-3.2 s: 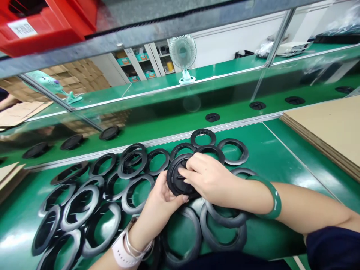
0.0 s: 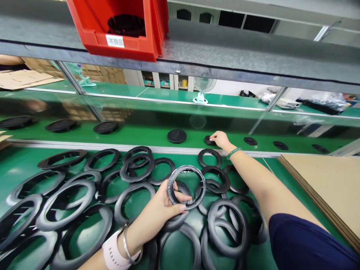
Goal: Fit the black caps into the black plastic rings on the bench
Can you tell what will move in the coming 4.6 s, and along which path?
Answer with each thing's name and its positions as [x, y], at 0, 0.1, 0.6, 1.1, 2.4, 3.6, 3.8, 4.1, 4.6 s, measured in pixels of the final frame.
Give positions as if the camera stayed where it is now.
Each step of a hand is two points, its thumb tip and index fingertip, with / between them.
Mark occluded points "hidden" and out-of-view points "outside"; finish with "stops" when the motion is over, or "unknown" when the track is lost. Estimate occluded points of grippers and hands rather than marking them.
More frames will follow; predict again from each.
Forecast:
black plastic ring: [187, 187] [187, 188] [190, 194] [191, 197] [192, 201] [198, 204] [199, 204] [197, 206] [194, 201]
black round cap: [210, 140] [211, 137] [193, 192] [193, 195] [193, 200] [197, 206] [198, 208] [197, 209] [195, 202]
left hand: [187, 207]/[176, 190] [187, 208]/[177, 191] [196, 215]/[186, 188] [198, 217]/[188, 190] [197, 223]/[190, 196] unknown
right hand: [209, 137]/[210, 138] [212, 137]/[212, 137] [205, 197]/[200, 196] [202, 201]/[200, 204] [202, 206]/[201, 208] unknown

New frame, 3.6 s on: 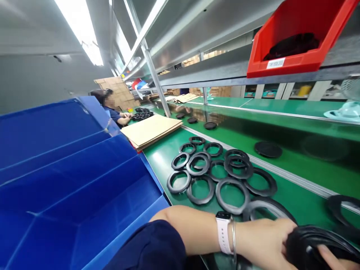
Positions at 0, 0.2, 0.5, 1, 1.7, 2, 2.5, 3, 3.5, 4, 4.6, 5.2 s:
black plastic ring: [336, 263] [335, 264] [346, 267] outside outside outside outside [350, 174] stops
black round cap: [342, 265] [339, 266] outside outside outside outside outside [349, 174] stops
black plastic ring: [238, 167] [238, 167] [238, 167] [238, 167] [238, 167] [238, 167] [238, 167] [242, 161] [301, 222] [310, 233] [314, 247] [318, 252]
black round cap: hidden hidden hidden hidden hidden hidden hidden hidden outside outside outside [359, 269]

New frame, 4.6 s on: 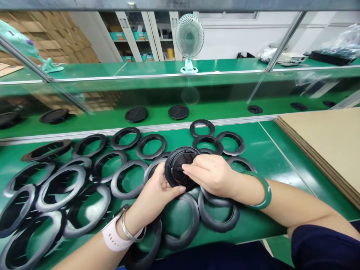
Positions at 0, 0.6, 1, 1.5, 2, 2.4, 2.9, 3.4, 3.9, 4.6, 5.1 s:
black plastic ring: [183, 169] [185, 170] [186, 172] [187, 172] [184, 173] [184, 179] [183, 183] [201, 139] [206, 131] [195, 99] [187, 108]
black round cap: [183, 167] [185, 169] [185, 172] [187, 173] [184, 173] [184, 180] [183, 185] [201, 137] [206, 129] [195, 99] [187, 107]
black plastic ring: [143, 241] [143, 241] [143, 241] [143, 241] [143, 241] [143, 241] [143, 241] [141, 240] [159, 165] [184, 168] [193, 166]
black round cap: [255, 110] [255, 110] [255, 110] [255, 110] [255, 110] [255, 110] [255, 110] [255, 110] [255, 110] [255, 110] [237, 105]
left hand: [187, 186]/[178, 162] [189, 189]/[179, 163] [188, 191]/[181, 168] [188, 192]/[181, 171] [188, 196]/[173, 162] [179, 180]/[175, 165] [183, 182]/[183, 170] outside/[142, 249] [131, 181]/[140, 185] [172, 171]/[176, 169] [180, 182]/[184, 169]
right hand: [192, 170]/[184, 170] [194, 175]/[191, 178] [190, 176]/[187, 176] [195, 176]/[184, 163] [190, 157]/[190, 157] [184, 173]/[188, 164] [185, 185]/[183, 166] [210, 127]/[207, 127] [217, 123]/[211, 122] [198, 105]/[196, 100] [226, 106]/[229, 106]

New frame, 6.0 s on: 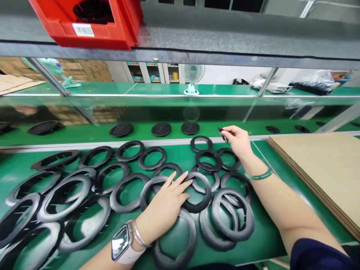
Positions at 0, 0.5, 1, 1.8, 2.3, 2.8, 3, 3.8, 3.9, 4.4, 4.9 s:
black plastic ring: [195, 192] [190, 174] [189, 186] [189, 186] [188, 186] [189, 187] [189, 188] [186, 183] [185, 181] [189, 190] [185, 191]
black round cap: [224, 135] [210, 153] [192, 181] [191, 181] [190, 182] [190, 184] [190, 185] [187, 181] [185, 181] [189, 190] [186, 191]
left hand: [178, 199]/[193, 199] [181, 185]/[188, 183] [195, 201]/[185, 180] [195, 201]/[186, 179] [194, 204]/[185, 180] [195, 204]/[186, 183] [194, 205]/[185, 183] [190, 197]/[180, 181] [189, 196]/[175, 176] [186, 194]/[180, 180] [181, 191]/[177, 181]
right hand: [221, 131]/[221, 131] [207, 149]/[207, 150] [192, 184]/[191, 184] [193, 184]/[196, 188] [193, 188]/[196, 191] [194, 188]/[196, 192] [192, 189]/[195, 191] [194, 181]/[187, 174] [196, 170]/[192, 160] [189, 180]/[193, 173] [185, 196]/[187, 177]

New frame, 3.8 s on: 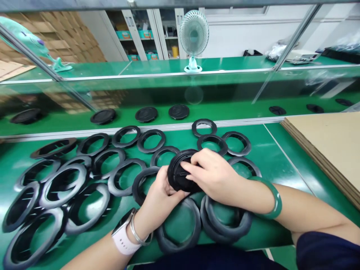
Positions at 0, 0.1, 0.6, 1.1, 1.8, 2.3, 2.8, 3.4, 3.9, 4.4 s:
black plastic ring: [186, 171] [184, 169] [189, 178] [185, 179] [219, 109] stops
black round cap: [185, 172] [184, 171] [189, 180] [185, 180] [219, 108] stops
left hand: [189, 188]/[178, 170] [188, 187]/[173, 165] [184, 184]/[178, 169] [179, 181]/[175, 169] [182, 185]/[178, 177] [183, 188]/[181, 180] [179, 187]/[175, 181] [181, 189]/[175, 181] [180, 187]/[178, 183] unknown
right hand: [193, 172]/[185, 163] [195, 159]/[191, 148] [187, 170]/[192, 162] [182, 187]/[186, 166] [193, 134]/[190, 130] outside/[124, 260] [159, 188]/[155, 163] [250, 122]/[250, 120] [160, 217]/[142, 199] outside/[100, 245]

